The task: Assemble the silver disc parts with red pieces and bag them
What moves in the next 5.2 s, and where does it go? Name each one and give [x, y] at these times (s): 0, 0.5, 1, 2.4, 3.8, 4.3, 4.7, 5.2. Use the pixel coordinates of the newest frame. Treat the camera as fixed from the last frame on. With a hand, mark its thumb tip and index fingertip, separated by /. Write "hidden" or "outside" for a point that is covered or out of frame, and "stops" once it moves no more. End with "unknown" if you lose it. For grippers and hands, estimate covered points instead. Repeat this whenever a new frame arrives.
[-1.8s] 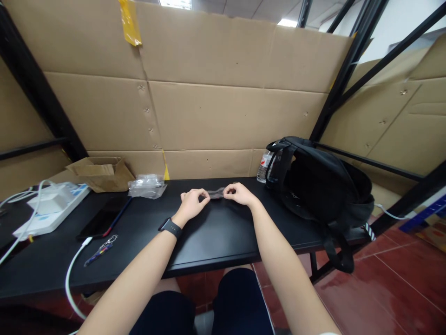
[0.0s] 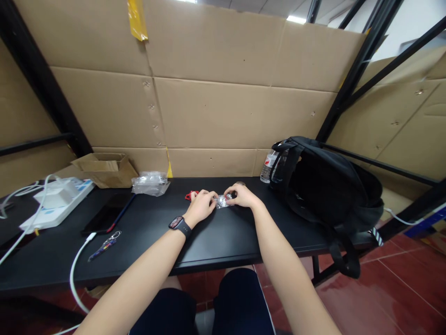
clear plastic bag with disc parts: [222, 200] [214, 183] [172, 177] [178, 178] stops
silver disc: hidden hidden [239, 183] [240, 184] [203, 185] [204, 187] [205, 189] [213, 199]
small red piece: hidden hidden hidden [194, 190] [198, 184] [201, 184] [206, 189] [213, 197]
left hand: [215, 201]/[218, 200] [182, 187]/[186, 185] [154, 180]/[156, 180] [199, 192]/[201, 190] [200, 187]/[201, 187] [200, 187]/[201, 187] [200, 185]/[202, 183] [191, 191]/[196, 188]
right hand: [227, 202]/[225, 195] [221, 187]/[220, 184] [180, 182]/[180, 179] [238, 186]/[238, 182] [202, 192]/[205, 185] [205, 186]/[204, 187] [208, 190]/[208, 193] [215, 196]/[215, 198]

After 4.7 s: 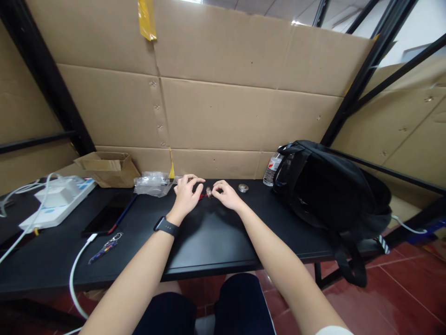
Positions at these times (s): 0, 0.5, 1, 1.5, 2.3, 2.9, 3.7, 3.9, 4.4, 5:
silver disc: [209, 192] [216, 202] stops
silver disc: [243, 187] [243, 187] [243, 186] [243, 187] [218, 185] [208, 190] stops
small red piece: [211, 192] [218, 200] stops
left hand: [203, 187]/[206, 185] [194, 193]/[199, 190] [190, 204]/[190, 203] [193, 199]/[192, 201] [202, 190]/[202, 186] [203, 189]/[202, 185] [206, 188]/[202, 186] [206, 189]/[203, 186] [206, 190]/[202, 186] [206, 189]/[203, 182]
right hand: [212, 193]/[212, 195] [218, 199]/[218, 200] [240, 191]/[239, 185] [242, 190]/[242, 188] [217, 192]/[217, 182] [206, 197]/[208, 186] stops

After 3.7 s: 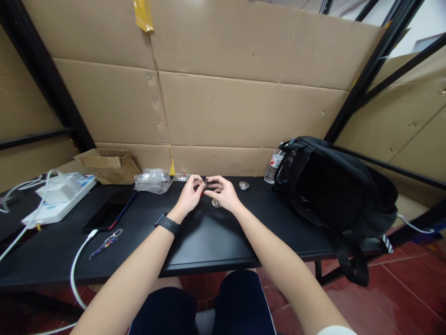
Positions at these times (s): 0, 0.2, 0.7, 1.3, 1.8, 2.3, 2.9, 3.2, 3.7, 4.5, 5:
silver disc: [216, 203] [216, 203] [216, 203] [216, 203] [216, 203] [216, 203] [216, 203] [216, 203] [217, 202] [213, 186] [210, 190]
silver disc: [206, 185] [206, 185] [210, 182] [208, 184] [207, 186] [206, 185] [209, 185] [206, 191] [207, 198] [204, 187] [206, 190]
small red piece: [216, 201] [216, 201] [216, 201] [216, 201] [216, 201] [216, 201] [216, 201] [216, 201] [217, 199] [215, 186] [211, 190]
small red piece: [204, 184] [204, 185] [206, 185] [205, 184] [205, 185] [204, 185] [207, 184] [204, 191] [207, 198] [201, 187] [204, 188]
left hand: [206, 185]/[202, 183] [206, 186]/[202, 183] [206, 187]/[202, 183] [206, 186]/[202, 179] [204, 187]/[203, 180] [203, 188]/[203, 180] [206, 187]/[203, 180] [203, 186]/[206, 179] [208, 199]/[208, 200] [202, 188]/[203, 188] [206, 189]/[207, 189]
right hand: [206, 193]/[208, 183] [206, 194]/[208, 183] [210, 190]/[212, 181] [208, 193]/[210, 183] [206, 194]/[208, 184] [205, 193]/[207, 184] [209, 185]/[208, 188] [210, 190]/[211, 193] [214, 193]/[212, 192] [214, 187]/[216, 187] [211, 188]/[211, 184]

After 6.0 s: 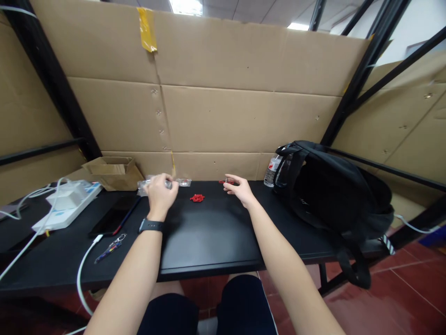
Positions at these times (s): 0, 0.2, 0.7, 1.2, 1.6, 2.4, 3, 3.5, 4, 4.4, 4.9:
silver disc: [227, 184] [235, 178] [235, 194] [235, 202] [231, 202] [227, 201] [226, 203] [225, 201] hidden hidden hidden
silver disc: [225, 184] [233, 178] [232, 197] [233, 204] [229, 204] [225, 202] [224, 203] [223, 202] hidden hidden hidden
small clear plastic bag: [169, 184] [218, 190] [220, 201] [222, 200] [220, 199] [218, 198] [218, 199] [217, 199] [216, 200] [222, 202] [221, 196]
left hand: [176, 184]/[176, 185] [210, 200]/[212, 201] [225, 219]/[229, 212] [226, 221]/[231, 214] [226, 222]/[231, 214] [224, 220]/[228, 209] [222, 221]/[228, 213] [220, 222]/[227, 213] [220, 220]/[226, 215] [212, 211]/[219, 204] [214, 201]/[214, 202]
right hand: [224, 185]/[225, 175] [231, 184]/[233, 174] [233, 203]/[231, 193] [237, 214]/[235, 208] [233, 212]/[230, 204] [230, 208]/[229, 202] [228, 208]/[229, 200] [226, 204]/[226, 199] [220, 199]/[217, 191] [228, 204]/[224, 192] [227, 200]/[227, 199]

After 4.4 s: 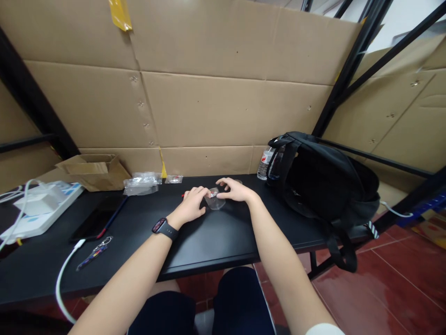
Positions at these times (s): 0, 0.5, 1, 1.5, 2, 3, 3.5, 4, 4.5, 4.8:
small clear plastic bag: [214, 198] [213, 191] [212, 196] [211, 195] [214, 201] [215, 193] [199, 181] [188, 178] stops
left hand: [204, 207]/[211, 200] [206, 197]/[206, 198] [204, 198]/[209, 195] [206, 199]/[208, 197] [206, 201]/[207, 200] [192, 190]/[192, 193] [175, 193]/[177, 191] [182, 196]/[185, 189] stops
right hand: [221, 199]/[216, 187] [220, 196]/[219, 195] [222, 197]/[216, 194] [217, 195]/[215, 196] [220, 201]/[218, 194] [220, 198]/[216, 192] [204, 183]/[201, 180] [204, 177]/[200, 175] [234, 189]/[233, 180] [235, 186]/[234, 180]

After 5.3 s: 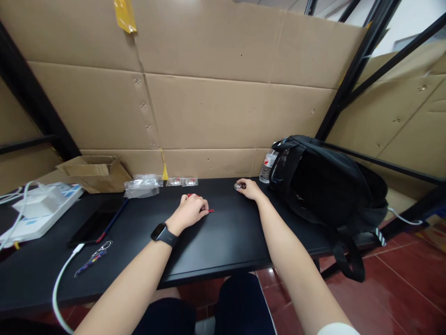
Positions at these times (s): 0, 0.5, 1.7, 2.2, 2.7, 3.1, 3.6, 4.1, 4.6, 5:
silver disc: [238, 186] [233, 184] [208, 192] [206, 192] [205, 192] [209, 202] [215, 210] stops
small red piece: [210, 211] [209, 203] [204, 191] [203, 191] [204, 191] [209, 198] [215, 208] stops
left hand: [207, 210]/[206, 214] [207, 202]/[210, 204] [202, 194]/[204, 194] [200, 195]/[202, 195] [202, 194]/[202, 196] [204, 195]/[208, 191] [185, 197]/[188, 193] [189, 195]/[190, 194] [201, 197]/[197, 200] [202, 196]/[201, 195]
right hand: [239, 190]/[236, 184] [234, 191]/[229, 181] [206, 201]/[205, 191] [204, 201]/[206, 192] [207, 194]/[206, 193] [210, 196]/[210, 198] [220, 195]/[221, 195] [236, 189]/[235, 182] [237, 190]/[237, 182] [238, 188]/[236, 178]

